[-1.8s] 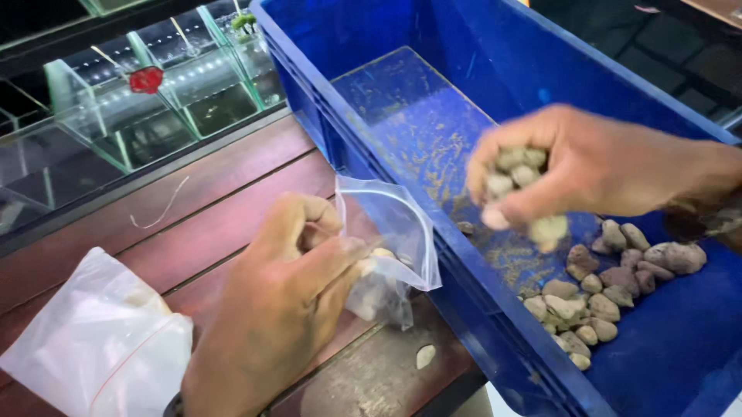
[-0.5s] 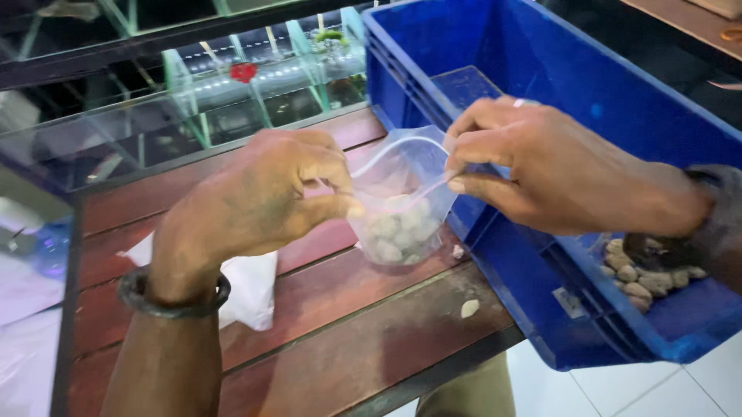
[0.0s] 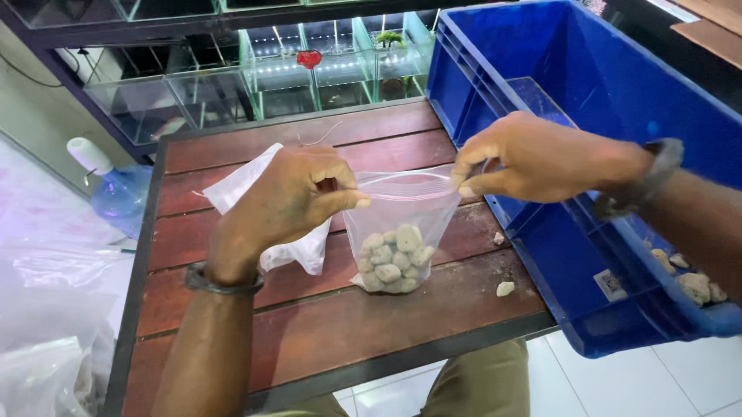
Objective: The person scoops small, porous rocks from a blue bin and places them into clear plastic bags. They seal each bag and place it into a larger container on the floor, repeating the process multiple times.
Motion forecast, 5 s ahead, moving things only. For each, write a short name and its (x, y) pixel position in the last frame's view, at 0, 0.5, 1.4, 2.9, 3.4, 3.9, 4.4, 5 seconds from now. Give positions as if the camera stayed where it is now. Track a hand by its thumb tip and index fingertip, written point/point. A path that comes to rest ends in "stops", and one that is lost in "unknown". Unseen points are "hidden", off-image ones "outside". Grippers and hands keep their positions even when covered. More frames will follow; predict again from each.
clear zip bag: (398, 229) (387, 227) (377, 224) (374, 222) (377, 216) (384, 230) (297, 299) outside
left hand: (369, 202)/(344, 201) (342, 181)/(334, 162) (356, 184)/(354, 182) (361, 197)/(342, 169) (359, 178)/(352, 174) (365, 249)/(360, 214) outside/(223, 369) outside
right hand: (462, 192)/(457, 193) (421, 182)/(418, 176) (417, 173)/(416, 167) (377, 177)/(371, 169) (429, 156)/(429, 154) (400, 200)/(402, 196) (310, 227)/(333, 231) outside

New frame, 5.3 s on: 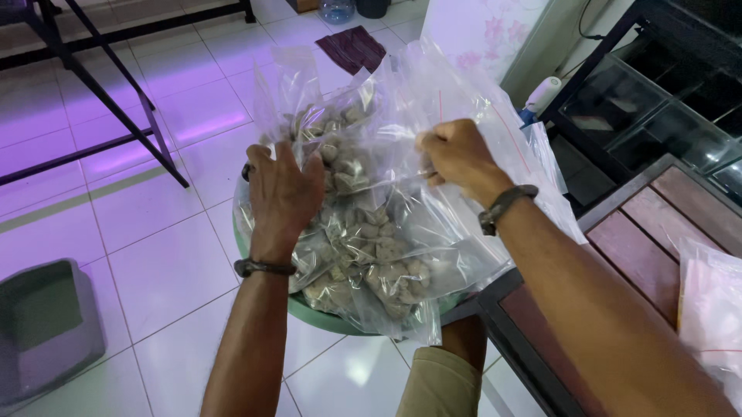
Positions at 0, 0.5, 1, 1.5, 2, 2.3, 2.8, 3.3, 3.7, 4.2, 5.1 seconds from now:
clear zip bag: (365, 162) (382, 168) hidden hidden hidden hidden hidden hidden hidden hidden hidden
pack of empty plastic bags: (712, 307) (712, 307) (712, 307) (712, 307) (712, 307) (730, 327) outside outside (698, 336) stops
left hand: (322, 154)/(297, 147) (361, 158)/(348, 141) (650, 395)/(656, 373) outside outside outside outside outside outside outside outside
right hand: (422, 137)/(422, 153) (428, 145)/(426, 156) (718, 403)/(714, 392) outside outside outside (737, 413)/outside (697, 386)/outside outside outside outside

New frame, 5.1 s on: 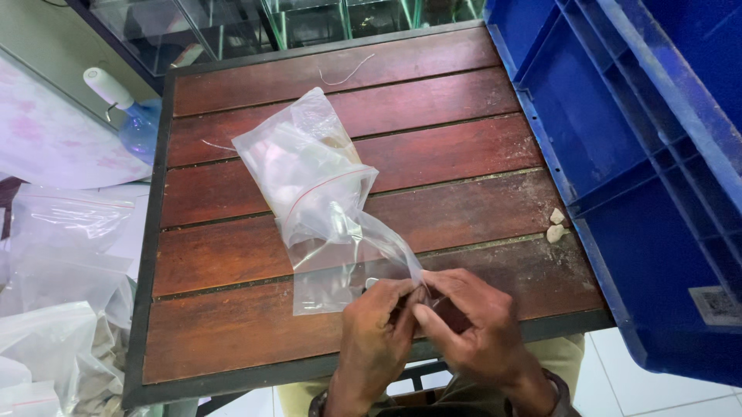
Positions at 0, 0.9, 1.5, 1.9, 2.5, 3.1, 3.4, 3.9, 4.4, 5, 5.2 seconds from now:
clear zip bag: (357, 269) (391, 268) (408, 256) (432, 243) (448, 238) (477, 256) (503, 225) (550, 189) (556, 191) (555, 190) (599, 183)
pair of small pale rocks: (556, 227) (556, 227) (556, 227) (536, 228) (488, 229) hidden hidden hidden hidden hidden hidden
left hand: (421, 297)/(423, 288) (417, 278)/(406, 292) (415, 297)/(403, 285) (431, 246)/(458, 218) (457, 216)/(470, 190) (473, 250)/(473, 238) (493, 227)/(492, 216) (531, 195)/(520, 192) (536, 195)/(564, 162) (538, 198)/(528, 200) (576, 176)/(610, 145)
right hand: (419, 304)/(419, 276) (471, 251)/(467, 258) (503, 251)/(492, 252) (554, 230)/(549, 231) (502, 192)/(489, 186) (730, 282)/(738, 253) outside outside outside outside/(720, 275) outside

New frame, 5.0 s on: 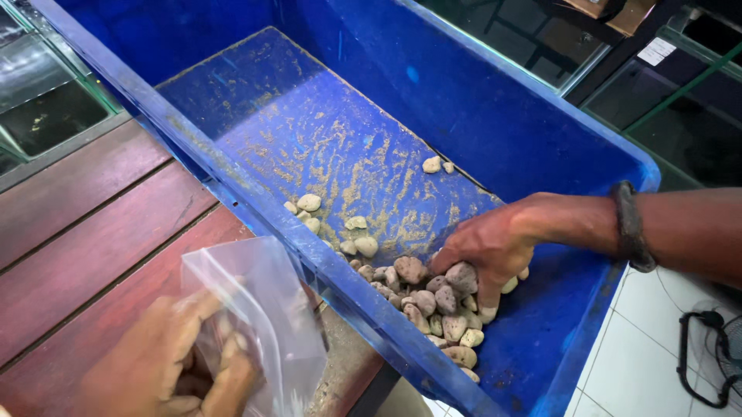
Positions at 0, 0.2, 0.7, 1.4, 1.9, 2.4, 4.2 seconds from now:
clear zip bag: (257, 324) (261, 336) (278, 313) (235, 387) outside (209, 415) (213, 358)
handful of porous rocks: (466, 278) (463, 264) (404, 165) (113, 288) (151, 322) hidden hidden
left hand: (240, 352)/(230, 362) (234, 343)/(247, 290) (253, 304)/(275, 269) (202, 342)/(214, 294) (189, 400)/(194, 370) (209, 372)/(204, 318) (178, 397)/(186, 322)
right hand: (489, 317)/(443, 280) (485, 290)/(450, 272) (359, 251)/(336, 200) (9, 384)/(19, 295) outside/(141, 367) (141, 386)/(161, 348) (432, 344)/(384, 290)

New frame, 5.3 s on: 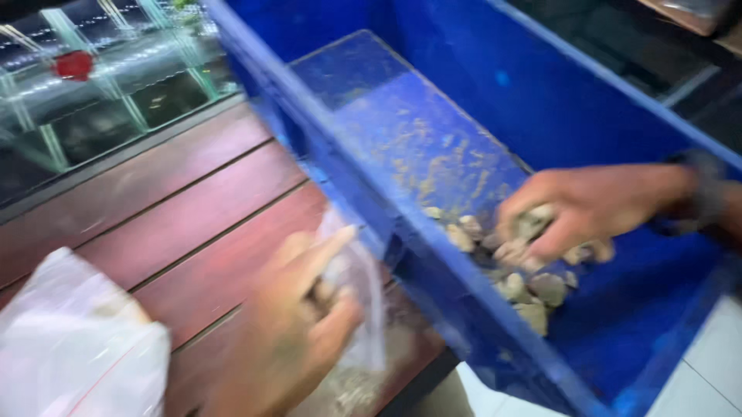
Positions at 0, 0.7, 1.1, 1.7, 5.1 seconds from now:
clear zip bag: (354, 307) (289, 375) (254, 382) (267, 371) (287, 350)
handful of porous rocks: (536, 232) (210, 282) (206, 307) (234, 305) hidden
left hand: (343, 306)/(361, 234) (308, 299)/(312, 298) (236, 326)/(227, 272) (237, 341)/(219, 262) (239, 363)/(242, 350)
right hand: (534, 258)/(521, 264) (191, 340)/(173, 300) (191, 352)/(194, 326) (245, 346)/(252, 320) (469, 264)/(469, 266)

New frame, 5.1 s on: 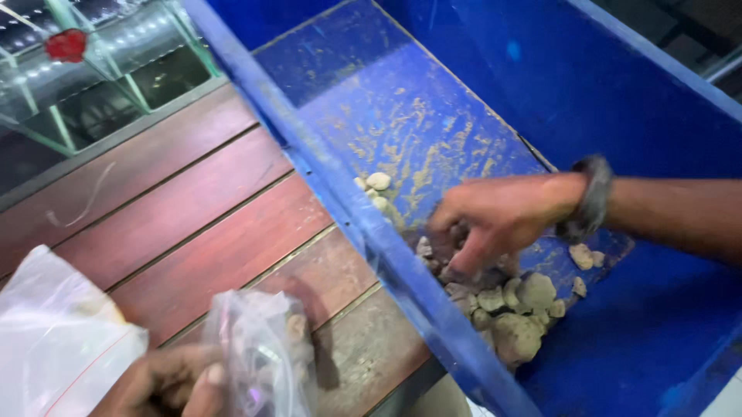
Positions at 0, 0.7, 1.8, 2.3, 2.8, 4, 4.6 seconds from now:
clear zip bag: (264, 353) outside outside outside outside outside outside
handful of porous rocks: (464, 243) outside hidden hidden hidden hidden hidden
left hand: (212, 368)/(218, 353) (134, 389)/(141, 399) outside (30, 382)/(42, 381) outside outside outside
right hand: (459, 268)/(459, 269) outside outside outside (108, 369)/(126, 394) outside (37, 410)/outside

